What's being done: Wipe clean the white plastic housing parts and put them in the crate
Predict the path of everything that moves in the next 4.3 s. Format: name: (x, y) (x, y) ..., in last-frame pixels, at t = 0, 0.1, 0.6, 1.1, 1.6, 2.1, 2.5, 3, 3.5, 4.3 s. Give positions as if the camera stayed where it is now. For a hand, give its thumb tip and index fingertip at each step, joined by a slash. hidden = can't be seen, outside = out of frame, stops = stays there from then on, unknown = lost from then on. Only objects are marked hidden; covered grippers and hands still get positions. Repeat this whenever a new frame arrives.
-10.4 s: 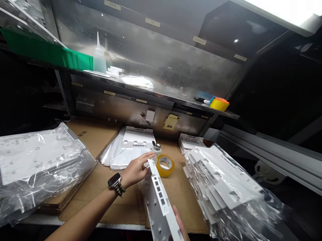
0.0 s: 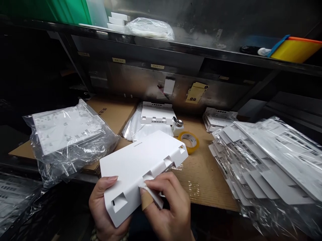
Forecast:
small white sponge: (152, 192) (152, 192) (148, 197) (142, 206) (223, 185) (210, 185) (174, 166) (160, 166) (243, 178) (216, 186)
right hand: (150, 187)/(148, 186) (149, 187)/(147, 185) (147, 188)/(145, 186) (136, 201)/(133, 202) (226, 179)/(230, 178) (211, 183)/(212, 179) (174, 170)/(175, 163) (160, 167)/(161, 161) (251, 174)/(253, 174) (217, 178)/(211, 175)

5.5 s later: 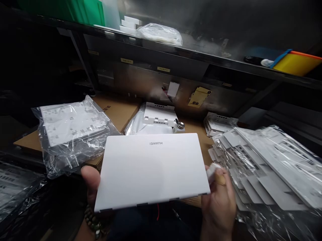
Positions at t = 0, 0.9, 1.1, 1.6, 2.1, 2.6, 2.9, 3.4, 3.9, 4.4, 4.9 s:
white plastic housing panel: (152, 171) (160, 175) (160, 177) (159, 169) (162, 173) (168, 173) (156, 156) (152, 156) (150, 155) (142, 163) (147, 176)
small white sponge: (213, 171) (212, 173) (215, 177) (215, 179) (212, 181) (224, 197) (190, 171) (136, 191) (191, 168) (199, 163) (193, 150)
left hand: (86, 166)/(120, 152) (103, 160)/(138, 144) unknown
right hand: (219, 168)/(211, 167) (216, 170)/(206, 171) (221, 175)/(211, 175) (223, 174)/(214, 172) (219, 174)/(211, 173) (231, 189)/(222, 185) (186, 175)/(188, 168) (141, 193)/(137, 188) (194, 171)/(194, 167) (199, 166)/(197, 162) (198, 153)/(196, 148)

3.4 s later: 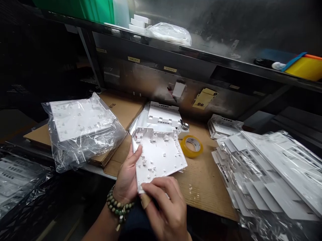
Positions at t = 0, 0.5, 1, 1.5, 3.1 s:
white plastic housing panel: (157, 156) (154, 155) (146, 162) (150, 175) (202, 178)
small white sponge: (142, 190) (196, 170) (204, 166) (199, 152) hidden
left hand: (144, 146)/(141, 135) (126, 144)/(139, 136) (120, 149)/(132, 142) (128, 165)/(124, 151) (153, 142)/(161, 140)
right hand: (146, 192)/(143, 187) (199, 174)/(199, 169) (204, 169)/(202, 164) (204, 155)/(202, 150) (232, 194)/(217, 186)

